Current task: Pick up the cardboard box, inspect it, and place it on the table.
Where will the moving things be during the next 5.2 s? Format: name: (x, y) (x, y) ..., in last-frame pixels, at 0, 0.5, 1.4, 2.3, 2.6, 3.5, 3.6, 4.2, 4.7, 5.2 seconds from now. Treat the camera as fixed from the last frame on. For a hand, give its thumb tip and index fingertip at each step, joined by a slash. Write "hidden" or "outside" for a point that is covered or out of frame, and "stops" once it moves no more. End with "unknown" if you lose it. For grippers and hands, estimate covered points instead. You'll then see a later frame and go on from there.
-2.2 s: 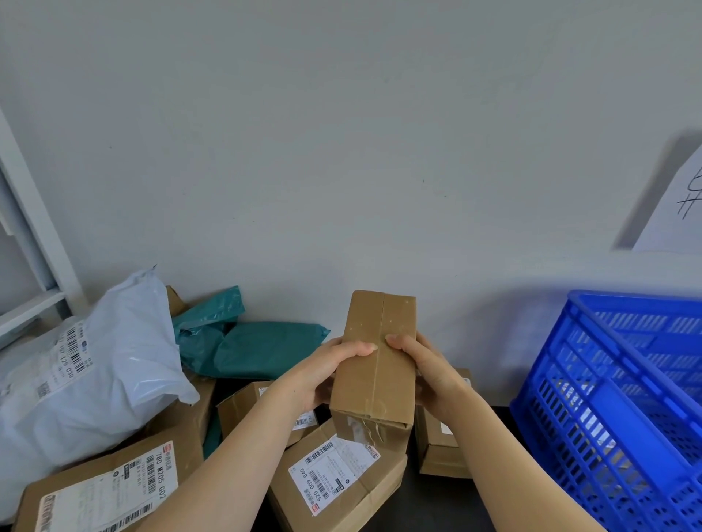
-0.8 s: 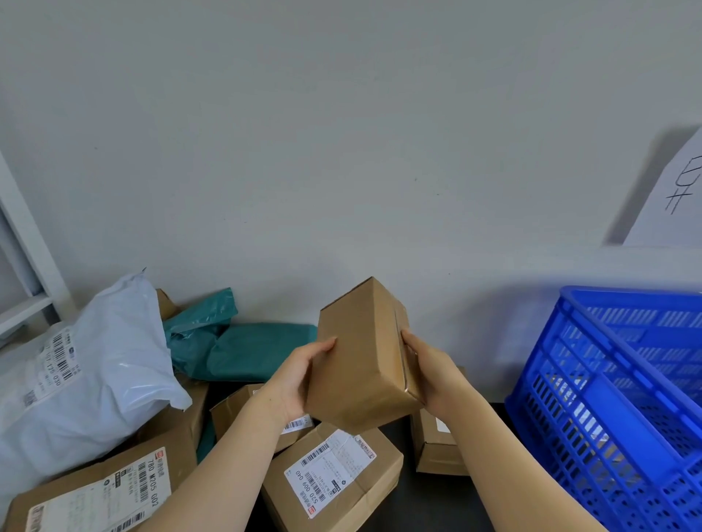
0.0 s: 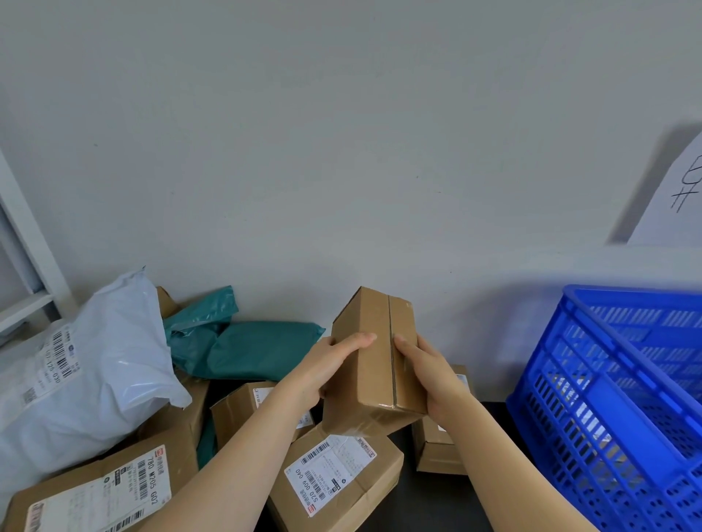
cardboard box with yellow-marked label: (374, 362) (374, 354) (378, 351) (429, 339) (439, 392) (462, 355) (462, 355) (460, 370) (462, 376) (464, 376)
left hand: (374, 331)/(351, 336) (355, 321)/(361, 342) (371, 326)/(352, 330) (383, 312)/(329, 307) (423, 350)/(412, 353) (448, 343)/(447, 357) (449, 343)/(443, 356) (449, 354)/(441, 369) (451, 365)/(432, 377) (416, 361)/(408, 347)
right hand: (393, 334)/(393, 334) (409, 327)/(390, 341) (402, 337)/(406, 327) (469, 344)/(472, 330) (473, 375)/(475, 344) (483, 340)/(476, 335) (482, 342)/(475, 335) (484, 355)/(474, 348) (486, 359)/(476, 351) (454, 341)/(443, 328)

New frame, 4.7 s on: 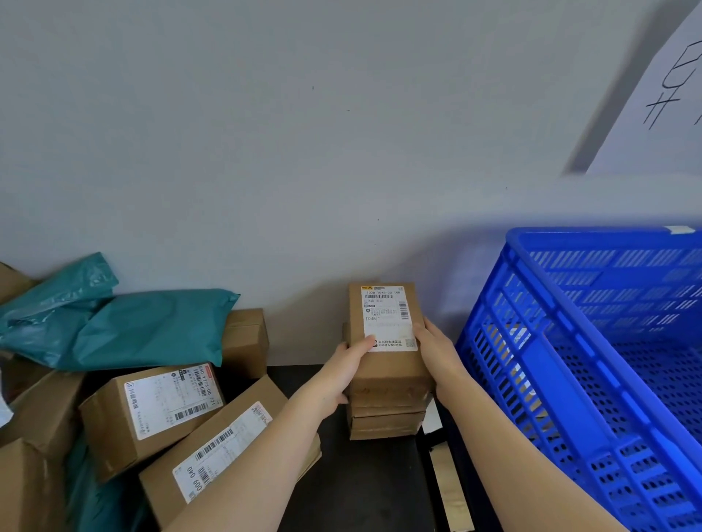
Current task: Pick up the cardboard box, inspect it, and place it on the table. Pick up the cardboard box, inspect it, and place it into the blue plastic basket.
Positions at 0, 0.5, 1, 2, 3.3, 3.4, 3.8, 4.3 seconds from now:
cardboard box with red-marked label: (227, 453) (227, 453) (227, 453) (227, 492) (251, 434) (249, 428) (244, 407) (240, 406)
left hand: (373, 333)/(358, 343) (326, 334)/(321, 316) (243, 405)/(242, 380) (235, 460)/(224, 433) (245, 423)/(234, 376) (243, 415)/(231, 370) (240, 393)/(233, 356) (236, 390)/(222, 340)
right hand: (414, 323)/(406, 312) (365, 311)/(353, 295) (289, 402)/(280, 382) (263, 470)/(311, 446) (268, 419)/(291, 383) (269, 412)/(293, 375) (265, 392)/(289, 359) (263, 393)/(293, 352)

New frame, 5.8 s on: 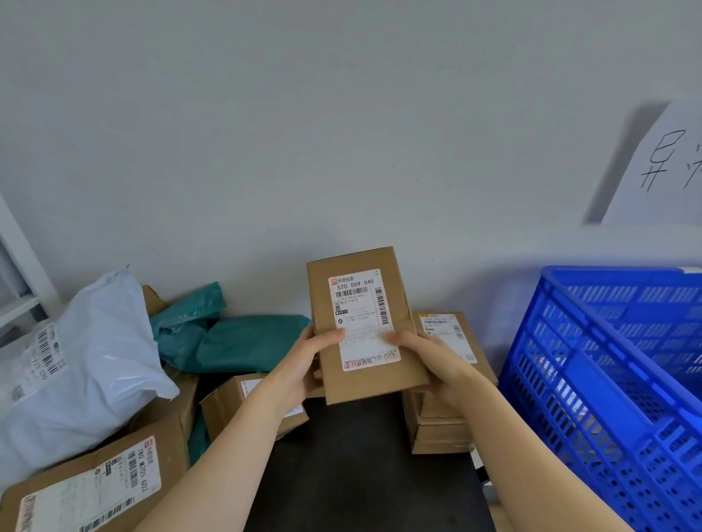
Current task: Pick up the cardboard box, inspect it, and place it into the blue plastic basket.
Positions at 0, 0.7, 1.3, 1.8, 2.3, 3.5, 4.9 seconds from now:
cardboard box with red-marked label: (364, 325) (367, 342) (353, 351) (343, 354) (342, 353) (343, 353) (353, 352)
left hand: (352, 332)/(340, 322) (354, 345)/(336, 322) (331, 319)/(332, 323) (337, 330)/(337, 341) (333, 327)/(334, 339) (325, 333)/(333, 348) (323, 328)/(323, 341)
right hand: (379, 339)/(387, 335) (386, 348)/(386, 332) (364, 330)/(374, 331) (354, 333)/(365, 328) (355, 330)/(359, 328) (352, 330)/(354, 331) (377, 330)/(387, 318)

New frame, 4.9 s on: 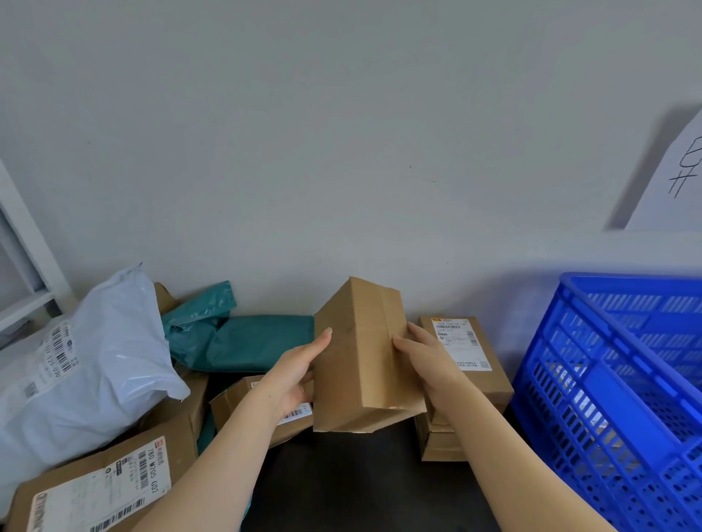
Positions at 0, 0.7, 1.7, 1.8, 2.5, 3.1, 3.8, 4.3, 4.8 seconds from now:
cardboard box with red-marked label: (365, 356) (363, 356) (357, 359) (357, 359) (360, 362) (364, 368) (364, 388) stops
left hand: (336, 332)/(335, 345) (338, 340)/(328, 331) (344, 343)/(338, 343) (344, 344)/(339, 343) (348, 385)/(335, 335) (345, 350)/(343, 329) (349, 337)/(343, 337) (348, 326)/(347, 331) (345, 321)/(347, 329)
right hand: (391, 335)/(400, 323) (384, 338)/(391, 342) (373, 348)/(379, 339) (373, 348)/(379, 339) (371, 366)/(381, 329) (391, 333)/(391, 337) (371, 333)/(421, 325) (365, 336)/(406, 328) (378, 336)/(378, 354)

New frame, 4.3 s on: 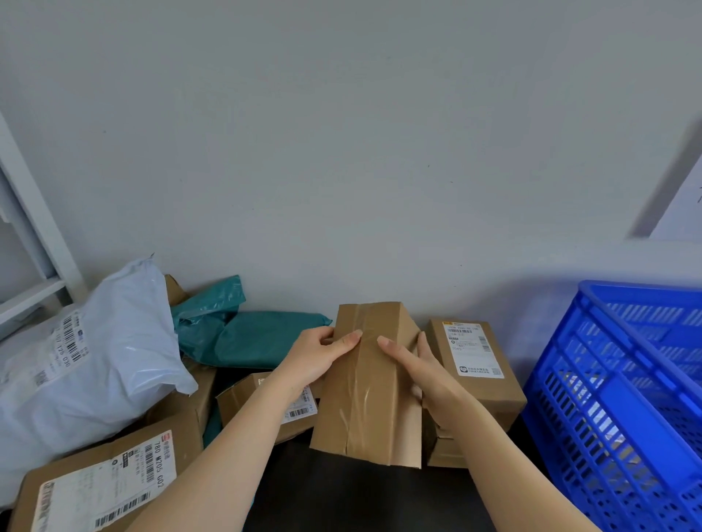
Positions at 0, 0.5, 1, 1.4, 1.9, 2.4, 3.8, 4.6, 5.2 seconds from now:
cardboard box with red-marked label: (369, 384) (369, 389) (366, 389) (368, 381) (377, 381) (373, 383) (369, 382) (371, 362) (368, 365)
left hand: (360, 328)/(358, 332) (357, 322)/(359, 329) (362, 354)/(357, 369) (360, 363)/(357, 352) (363, 340)/(356, 339) (369, 353)/(359, 346) (357, 351)/(351, 361) (351, 346)/(351, 349) (338, 342)/(351, 362)
right hand: (378, 338)/(417, 330) (390, 339)/(388, 356) (395, 340)/(386, 358) (396, 335)/(383, 342) (409, 326)/(393, 334) (394, 343)/(392, 350) (386, 366)/(391, 344) (369, 337)/(410, 319) (403, 341)/(379, 349)

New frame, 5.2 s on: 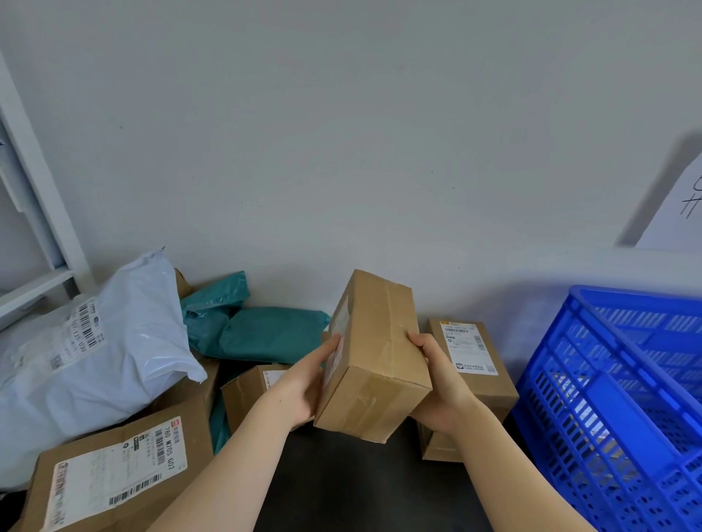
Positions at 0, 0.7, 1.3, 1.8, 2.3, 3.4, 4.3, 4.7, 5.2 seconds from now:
cardboard box with red-marked label: (372, 358) (364, 355) (380, 361) (479, 327) outside outside (686, 427) (677, 432) (684, 432)
left hand: (343, 335)/(354, 356) (339, 341)/(329, 328) (354, 343)/(361, 347) (441, 295)/(454, 304) outside outside/(696, 356) (674, 403)/(626, 396) (653, 396)/(613, 397) (650, 391)/(629, 414)
right hand: (406, 335)/(382, 343) (378, 347)/(391, 350) (400, 351)/(401, 349) (507, 339)/(504, 326) outside outside outside outside outside

